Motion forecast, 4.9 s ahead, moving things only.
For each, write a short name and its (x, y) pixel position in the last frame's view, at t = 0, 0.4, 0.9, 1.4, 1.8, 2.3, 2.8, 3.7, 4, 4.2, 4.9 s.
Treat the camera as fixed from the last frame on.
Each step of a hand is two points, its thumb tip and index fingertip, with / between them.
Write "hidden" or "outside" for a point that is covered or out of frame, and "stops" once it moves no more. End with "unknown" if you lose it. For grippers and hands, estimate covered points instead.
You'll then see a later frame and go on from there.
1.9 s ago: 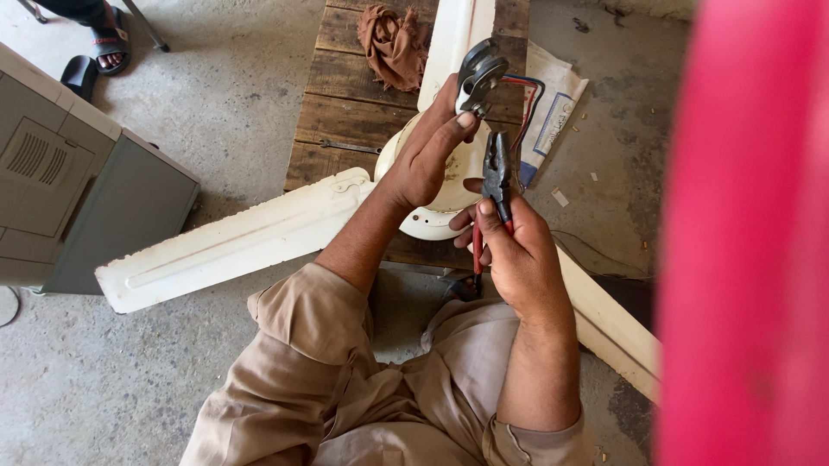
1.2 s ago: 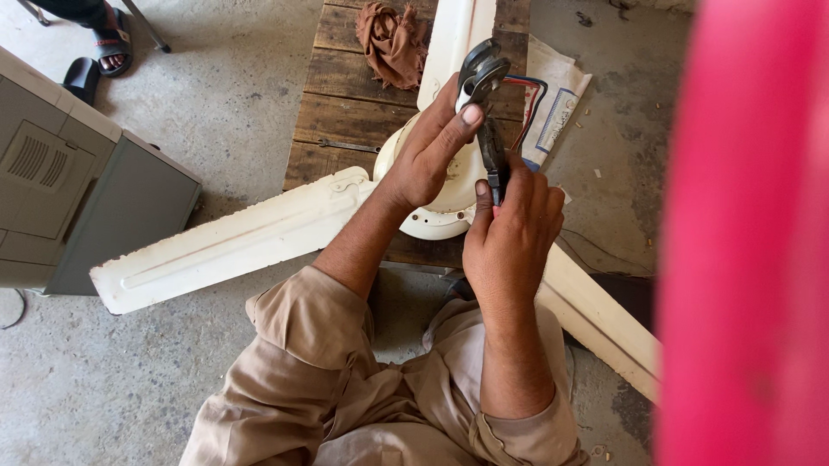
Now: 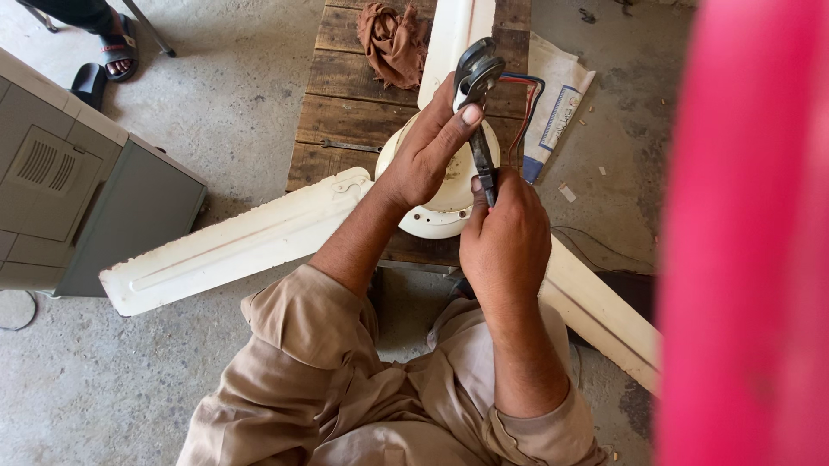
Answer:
red-handled pliers: (487, 179) (496, 181) (494, 181) (496, 181) (519, 180) (483, 184) (492, 180) (516, 175) (513, 170) (515, 159) (532, 159)
left hand: (474, 108)/(484, 62) (473, 106)/(488, 70) (477, 107)/(491, 68) (478, 107)/(489, 66) (477, 104)/(490, 68) (474, 106)/(486, 70) (465, 113)/(483, 90) (463, 127)/(478, 68) (467, 123)/(479, 70) (470, 125)/(489, 84) (476, 124)/(492, 98)
right hand: (480, 186)/(491, 187) (484, 187)/(498, 196) (476, 193)/(482, 200) (478, 196)/(485, 198) (502, 196)/(520, 166) (476, 197)/(461, 209) (480, 192)/(463, 193) (499, 190)/(523, 195) (503, 182)/(528, 180) (512, 172)/(531, 163) (527, 176)/(540, 161)

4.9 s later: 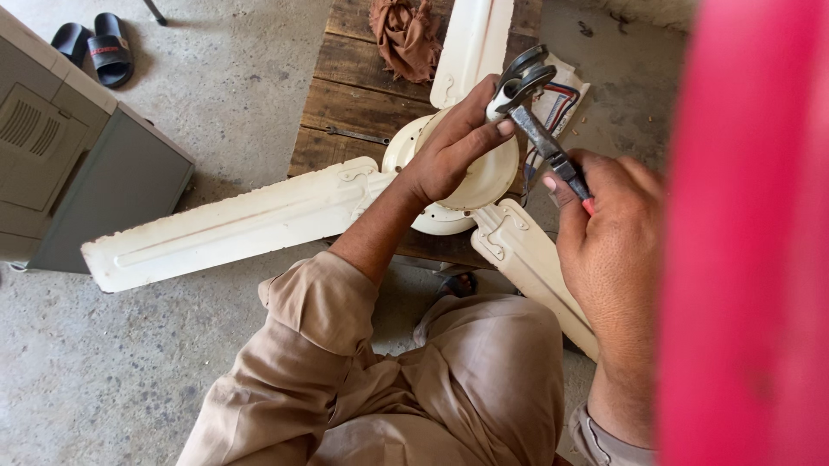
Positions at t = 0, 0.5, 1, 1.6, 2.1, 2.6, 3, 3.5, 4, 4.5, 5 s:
red-handled pliers: (562, 166) (555, 167) (553, 168) (560, 167) (558, 160) (568, 195) (527, 181) (519, 175) (531, 166) (537, 163) (540, 163)
left hand: (506, 127)/(521, 102) (506, 129)/(523, 98) (504, 130)/(527, 91) (507, 130)/(525, 94) (507, 129)/(527, 87) (502, 128)/(523, 82) (499, 143)/(511, 70) (496, 139)/(507, 69) (499, 134)/(510, 71) (501, 130)/(514, 70) (507, 126)/(524, 83)
right hand: (555, 183)/(569, 169) (556, 185)/(572, 169) (561, 187)/(574, 176) (566, 186)/(578, 173) (572, 188)/(584, 167) (552, 212)/(556, 227) (516, 192)/(499, 200) (514, 186)/(495, 197) (522, 177)/(506, 192) (519, 181)/(520, 199) (519, 177)/(525, 196)

